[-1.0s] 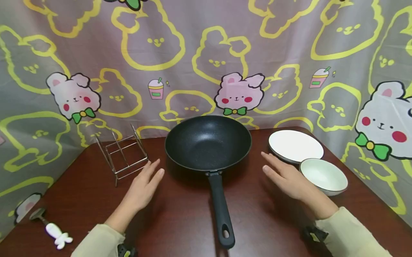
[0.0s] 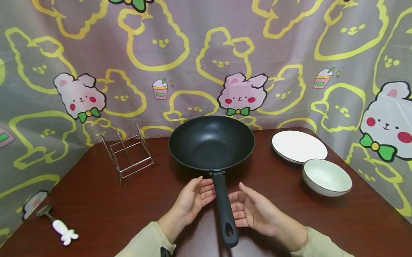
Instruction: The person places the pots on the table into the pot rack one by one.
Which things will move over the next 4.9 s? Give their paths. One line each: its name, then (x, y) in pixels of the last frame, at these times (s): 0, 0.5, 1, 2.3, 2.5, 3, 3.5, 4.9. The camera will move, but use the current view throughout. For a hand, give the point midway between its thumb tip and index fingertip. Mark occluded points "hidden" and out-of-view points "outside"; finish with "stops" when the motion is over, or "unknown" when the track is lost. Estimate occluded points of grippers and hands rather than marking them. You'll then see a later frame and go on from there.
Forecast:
black wok with long handle: (212, 145) (212, 144) (212, 144) (206, 134) (200, 128) (185, 117) (176, 117) (135, 86)
left hand: (208, 179) (217, 175) (220, 173) (221, 171) (217, 166) (203, 156) (199, 157) (170, 157)
right hand: (233, 192) (222, 197) (219, 197) (223, 198) (220, 194) (207, 186) (204, 187) (170, 190)

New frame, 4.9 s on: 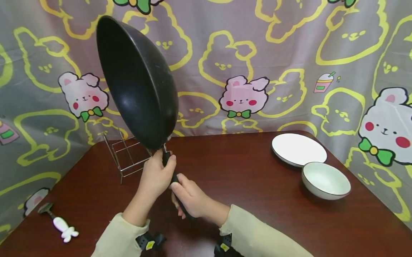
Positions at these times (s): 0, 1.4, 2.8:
black wok with long handle: (138, 86) (98, 101) (101, 120)
left hand: (172, 156) (146, 159) (142, 164)
right hand: (170, 189) (147, 190) (145, 192)

